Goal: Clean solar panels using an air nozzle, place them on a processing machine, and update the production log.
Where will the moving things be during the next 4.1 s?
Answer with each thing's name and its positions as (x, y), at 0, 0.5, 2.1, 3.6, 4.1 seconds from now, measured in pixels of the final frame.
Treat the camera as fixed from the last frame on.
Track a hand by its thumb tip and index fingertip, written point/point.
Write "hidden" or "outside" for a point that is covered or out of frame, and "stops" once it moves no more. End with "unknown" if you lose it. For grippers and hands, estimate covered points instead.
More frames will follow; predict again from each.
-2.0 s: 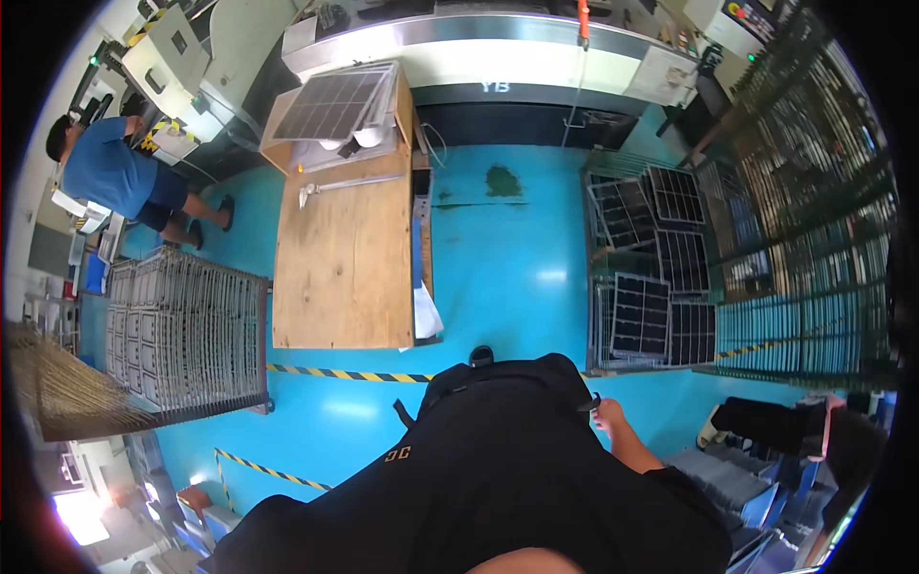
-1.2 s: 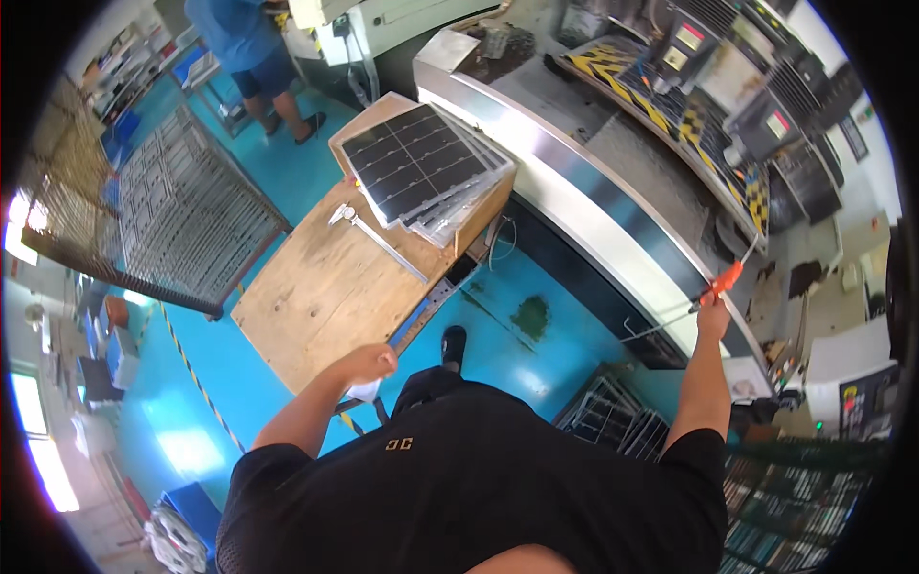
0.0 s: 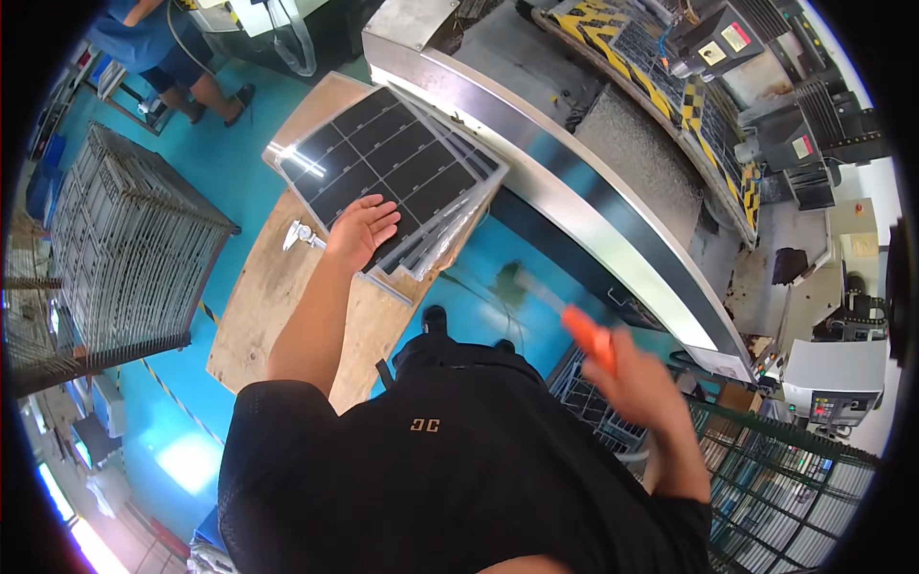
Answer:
orange air blow gun: (590, 336) (573, 388) (512, 475) (636, 418) (587, 433)
left hand: (376, 208)/(381, 197) (402, 256)/(411, 235) (358, 398)/(358, 388) (601, 417)/(618, 386) (561, 432)/(559, 415)
right hand: (585, 360)/(608, 341) (554, 403)/(566, 389) (519, 467)/(529, 445) (609, 433)/(616, 405) (671, 415)/(664, 420)

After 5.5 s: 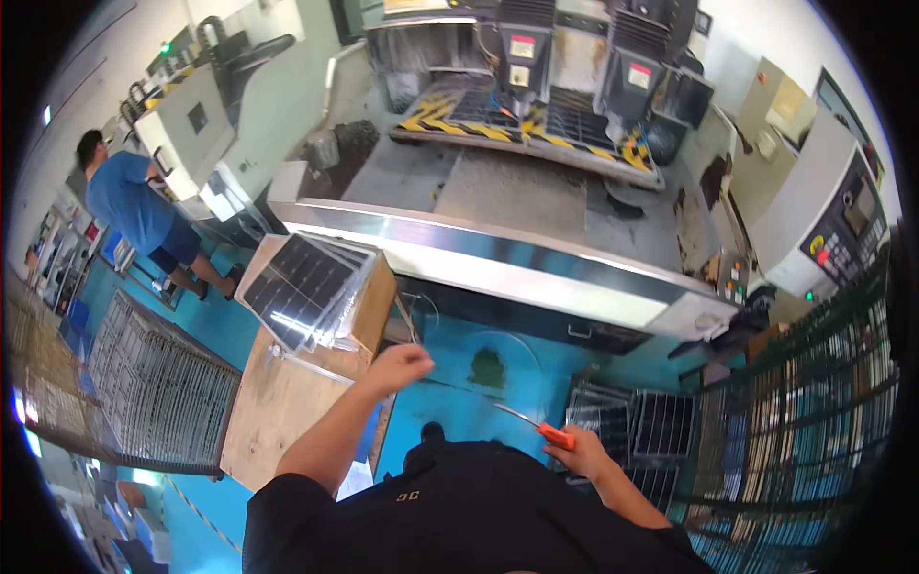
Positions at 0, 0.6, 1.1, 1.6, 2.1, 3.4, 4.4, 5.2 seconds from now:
orange air blow gun: (557, 436) (582, 432) (611, 425) (518, 446) (637, 397) (638, 382) (465, 346) (409, 325)
left hand: (428, 357)/(428, 357) (376, 546)/(477, 517) (354, 512)/(387, 503) (367, 364)/(370, 361) (381, 487)/(384, 482) (387, 455)/(389, 457) (327, 327)/(328, 322) (309, 311)/(314, 307)
right hand: (547, 449)/(557, 440) (667, 468)/(653, 452) (608, 444)/(595, 442) (512, 463)/(531, 454) (625, 407)/(625, 413) (621, 384)/(618, 389) (465, 364)/(483, 346) (408, 337)/(434, 340)

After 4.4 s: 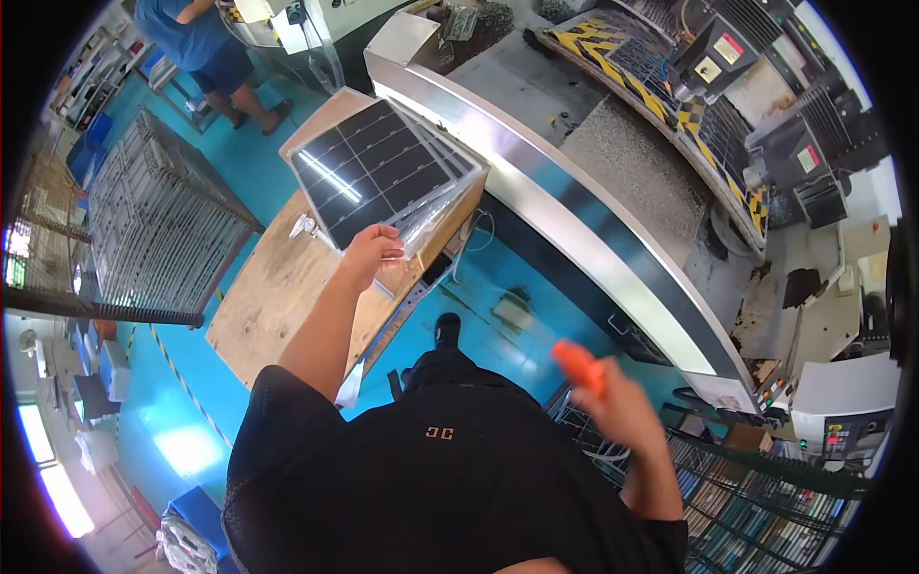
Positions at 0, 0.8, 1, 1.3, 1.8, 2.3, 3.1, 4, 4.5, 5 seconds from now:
orange air blow gun: (580, 367) (525, 309) (546, 280) (526, 287) (621, 210) (648, 50) (694, 130) (624, 102) (704, 157) (755, 266)
glossy black solar panel with clear border: (369, 172) (379, 151) (378, 151) (377, 148) (371, 157) stops
left hand: (395, 240)/(396, 232) (374, 207)/(383, 205) (371, 199)/(381, 199) (370, 198)/(379, 196) (347, 208)/(353, 192) (350, 232)/(353, 211) (348, 226)/(352, 210) (352, 219)/(352, 204) stops
right hand: (576, 393)/(596, 373) (524, 332)/(543, 337) (541, 302)/(562, 311) (524, 310)/(546, 304) (622, 242)/(631, 225) (644, 66)/(668, 84) (707, 153)/(719, 153) (630, 127)/(647, 126) (714, 182)/(728, 188) (750, 285)/(760, 294)

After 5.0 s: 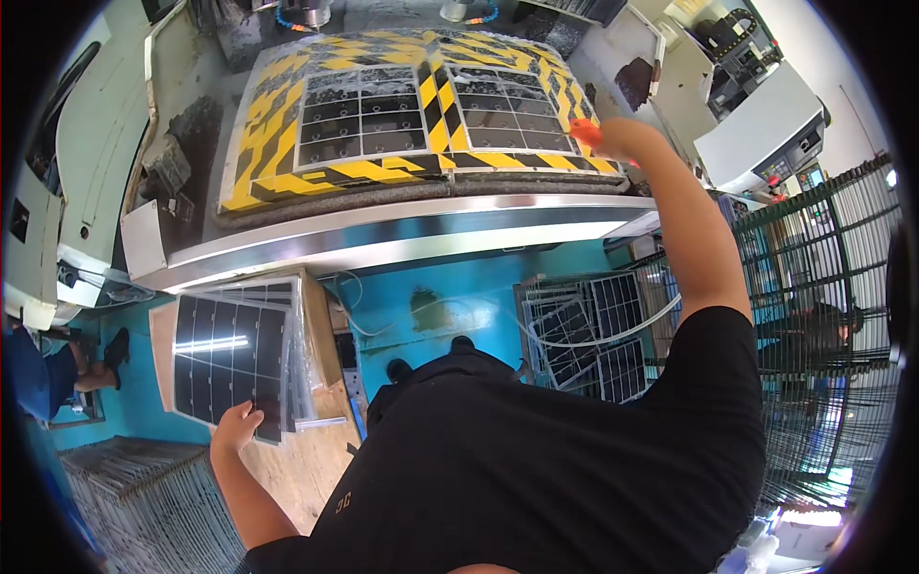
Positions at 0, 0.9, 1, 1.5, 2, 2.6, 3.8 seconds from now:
orange air blow gun: (587, 133) (597, 138) (617, 145) (537, 150) (499, 110) (549, 214) (479, 126)
glossy black solar panel with clear border: (228, 364) (236, 327) stops
left hand: (260, 414)/(249, 402) (380, 354)/(384, 361) (377, 366)/(381, 375) (368, 334)/(371, 342) (370, 349)/(376, 360) (378, 330)/(378, 345) (372, 353)/(374, 362)
right hand: (597, 155)/(612, 151) (604, 160)/(615, 154) (622, 165)/(632, 161) (560, 161)/(575, 163) (497, 125)/(516, 126) (557, 217)/(566, 210) (476, 145)/(492, 146)

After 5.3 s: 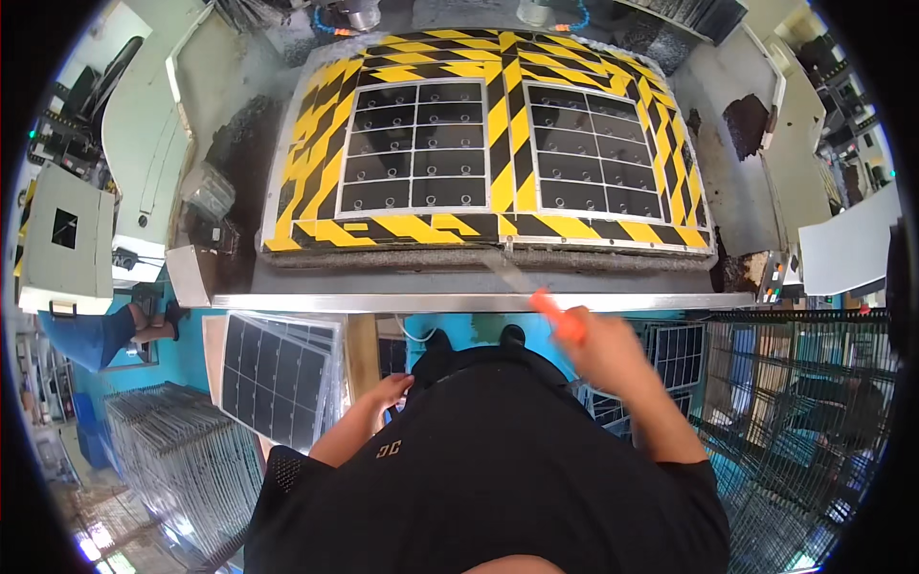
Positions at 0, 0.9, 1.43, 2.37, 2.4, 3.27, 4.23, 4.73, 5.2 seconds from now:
orange air blow gun: (559, 316) (660, 299) (677, 233) (728, 302) stops
black gridded solar panel with ring marks: (415, 146) (415, 146) (415, 146) (415, 146) (415, 146) (408, 144) (397, 125) (343, 50) (643, 262)
black gridded solar panel with ring marks: (593, 149) (593, 149) (593, 149) (593, 149) (593, 149) (594, 154) (583, 154) (649, 181) (670, 464)
left hand: (414, 373)/(414, 385) (410, 387)/(413, 390) (412, 381)/(405, 369) (406, 246)/(423, 244) (393, 229)/(399, 226) (331, 193)/(331, 197) (320, 156)/(329, 141) (267, 85)/(283, 76) (579, 272)/(602, 223)
right hand: (586, 320)/(600, 310) (655, 316)/(666, 318) (662, 248)/(666, 254) (688, 192)/(695, 185) (680, 191)/(688, 184) (652, 180)/(656, 197) (651, 179)/(655, 195) (715, 262)/(718, 245) (654, 529)/(660, 523)

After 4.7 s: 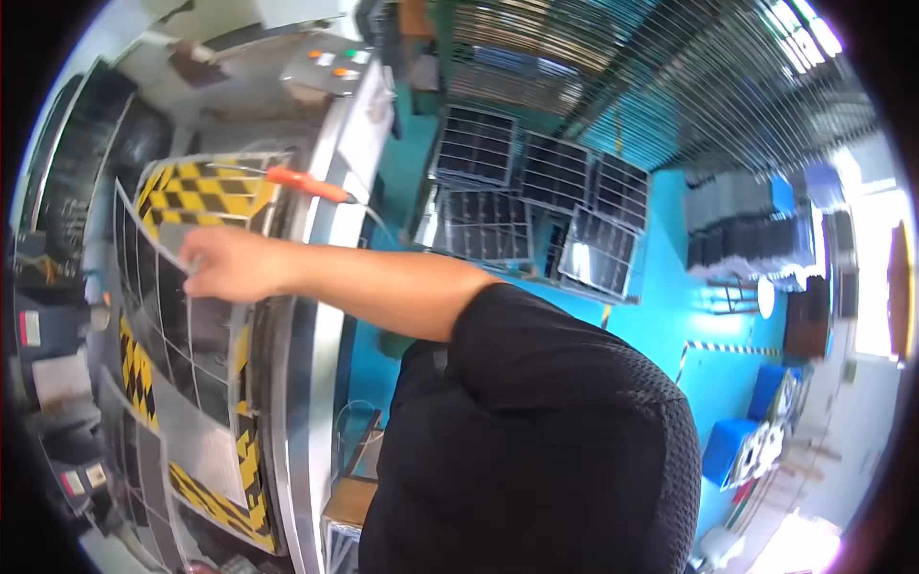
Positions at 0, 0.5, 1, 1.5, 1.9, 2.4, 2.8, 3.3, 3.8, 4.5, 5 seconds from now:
orange air blow gun: (306, 184) (306, 184) (306, 184) (306, 184) (306, 184) (306, 184) (306, 184) (290, 186) (493, 342) (374, 534) (222, 453)
black gridded solar panel with ring marks: (141, 481) (268, 279) (487, 218) (483, 215) (478, 216) (478, 216) (478, 216) (478, 216) (478, 216) hidden hidden
black gridded solar panel with ring marks: (175, 309) (550, 232) (645, 258) (640, 281) (674, 250) (647, 216) (486, 143) (486, 143) (486, 143) hidden hidden
left hand: (166, 544)/(160, 532) (210, 472)/(180, 443) (468, 202)/(474, 190) (465, 155)/(469, 141) (557, 52)/(569, 36) (503, 247)/(499, 234) (465, 259)/(456, 240) (313, 181)/(289, 190) (484, 358)/(485, 348) (418, 566)/(408, 565) (380, 551)/(370, 561)
right hand: (199, 290)/(196, 265) (643, 271)/(639, 257) (676, 289)/(676, 286) (672, 314)/(671, 311) (711, 305)/(708, 299) (696, 264)/(693, 250) (530, 209)/(531, 209) (558, 246)/(557, 238) (587, 216)/(590, 224) (389, 522)/(362, 499) (247, 450)/(238, 422)

